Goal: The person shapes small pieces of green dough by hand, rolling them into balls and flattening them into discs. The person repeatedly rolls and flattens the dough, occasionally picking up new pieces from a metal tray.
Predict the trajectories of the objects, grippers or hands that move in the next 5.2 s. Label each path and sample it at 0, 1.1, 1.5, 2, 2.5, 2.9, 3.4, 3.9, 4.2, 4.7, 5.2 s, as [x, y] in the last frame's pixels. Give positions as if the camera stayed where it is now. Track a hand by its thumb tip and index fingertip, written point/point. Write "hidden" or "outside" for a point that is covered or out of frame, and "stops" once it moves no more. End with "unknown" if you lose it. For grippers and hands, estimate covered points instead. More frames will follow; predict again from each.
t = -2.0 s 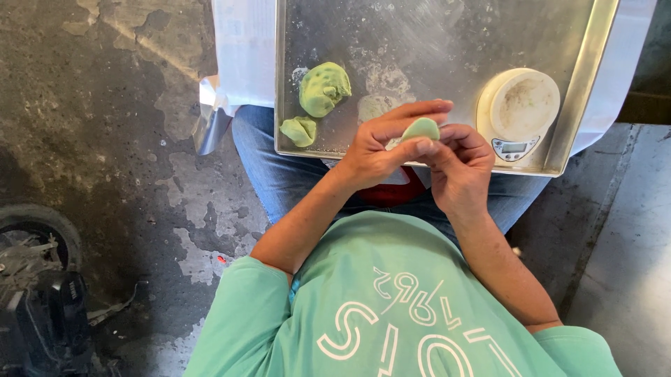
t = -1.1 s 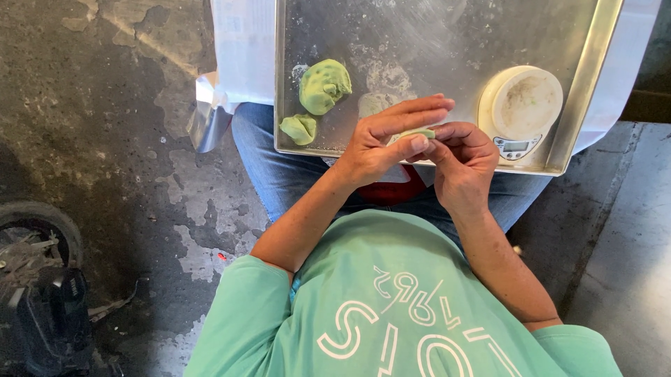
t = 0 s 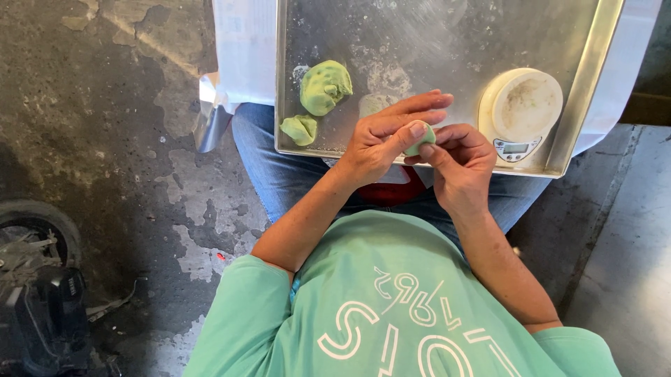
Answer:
small piece of green dough: [420, 139] [428, 126] [423, 132] [425, 131] [423, 126] [421, 131] [415, 135] [421, 129] [419, 136] [425, 129] [434, 132]
left hand: [425, 128]/[443, 110] [432, 142]/[435, 118] [424, 132]/[425, 119] [419, 133]/[428, 102] [427, 139]/[429, 125] [427, 133]/[430, 104] [417, 132]/[428, 120] [414, 129]/[426, 106] [420, 135]/[426, 129] [427, 133]/[436, 115] [441, 137]/[446, 122]
right hand: [424, 145]/[436, 140] [438, 137]/[446, 133] [431, 136]/[439, 129] [432, 138]/[441, 131] [437, 136]/[443, 131] [430, 140]/[438, 133] [427, 139]/[435, 133] [430, 138]/[438, 133] [427, 137]/[437, 131] [431, 137]/[440, 131] [440, 137]/[450, 129]

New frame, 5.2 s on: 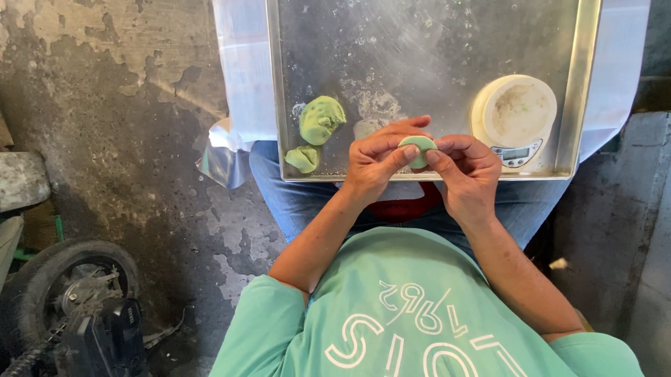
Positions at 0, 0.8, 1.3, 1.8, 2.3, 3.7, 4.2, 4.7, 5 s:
small piece of green dough: [417, 149] [425, 145] [422, 147] [420, 145] [411, 145] [396, 157] [401, 155] [410, 152] [411, 154]
left hand: [421, 153]/[425, 139] [413, 148]/[416, 140] [414, 147]/[415, 140] [408, 145]/[409, 136] [403, 139]/[406, 129] [398, 143]/[401, 137] [394, 142]/[400, 127] [408, 156]/[404, 147] [406, 154]/[405, 144]
right hand: [426, 152]/[434, 144] [422, 156]/[431, 135] [421, 148]/[422, 136] [452, 132]/[426, 121] [420, 161]/[427, 131] [400, 173]/[392, 183] [414, 157]/[421, 146] [411, 158]/[418, 139] [414, 149]/[417, 146]

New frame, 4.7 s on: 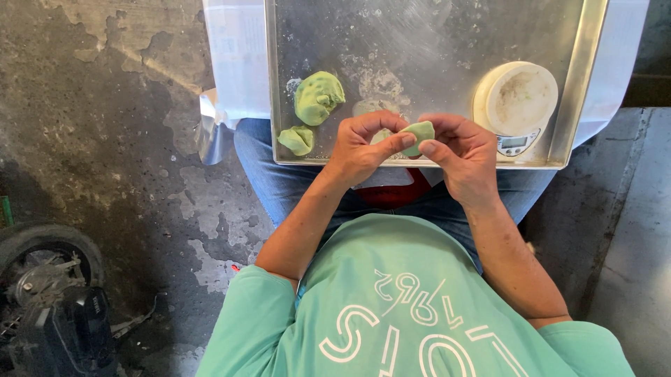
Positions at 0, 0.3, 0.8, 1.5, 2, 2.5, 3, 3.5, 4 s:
left hand: [416, 140]/[412, 131] [414, 138]/[414, 127] [412, 138]/[408, 93] [411, 145]/[401, 94] [413, 148]/[404, 102] [412, 142]/[406, 107] [410, 140]/[404, 107] [409, 137]/[407, 127] [401, 132]/[403, 119]
right hand: [418, 143]/[425, 123] [421, 133]/[424, 130] [425, 132]/[433, 125] [417, 133]/[421, 113] [422, 127]/[417, 119] [420, 140]/[411, 123] [435, 127]/[408, 122] [406, 142]/[411, 135] [406, 143]/[412, 135]

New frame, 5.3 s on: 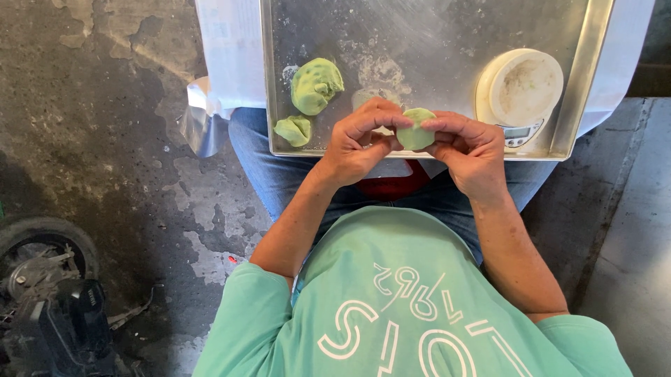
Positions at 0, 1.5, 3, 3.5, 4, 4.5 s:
small piece of green dough: [416, 130] [420, 141] [425, 141] [426, 141] [425, 138] [419, 137]
left hand: [401, 137]/[409, 120] [409, 146]/[410, 129] [415, 145]/[413, 135] [422, 143]/[423, 139] [419, 137]/[420, 132] [415, 140]/[421, 127]

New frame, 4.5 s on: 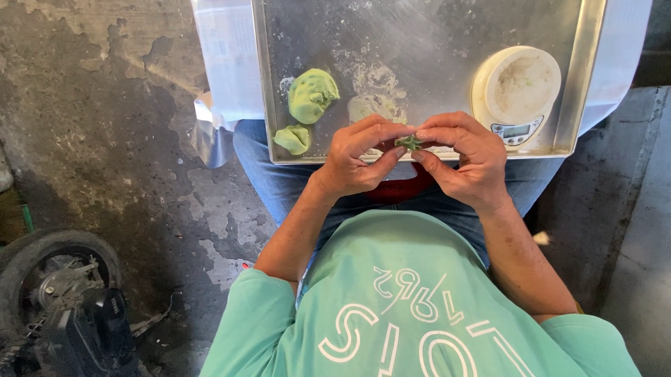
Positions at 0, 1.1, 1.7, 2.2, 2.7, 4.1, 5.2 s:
small piece of green dough: [409, 141] [410, 141] [409, 142] [411, 140] [412, 138] [415, 143] [421, 137]
left hand: [405, 145]/[410, 131] [403, 147]/[404, 136] [404, 147]/[400, 143] [406, 144]/[405, 135] [402, 138]/[405, 132] [407, 142]/[408, 139] [409, 142]/[407, 140]

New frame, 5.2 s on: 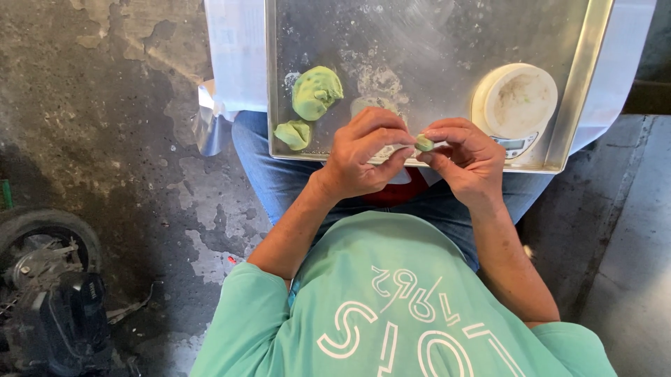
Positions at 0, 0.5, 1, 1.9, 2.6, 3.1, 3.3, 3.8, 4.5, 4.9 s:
left hand: [412, 147]/[410, 144] [419, 137]/[422, 137] [422, 144]/[420, 138] [420, 145]/[416, 143] [419, 146]/[415, 144] [407, 142]/[408, 138] stops

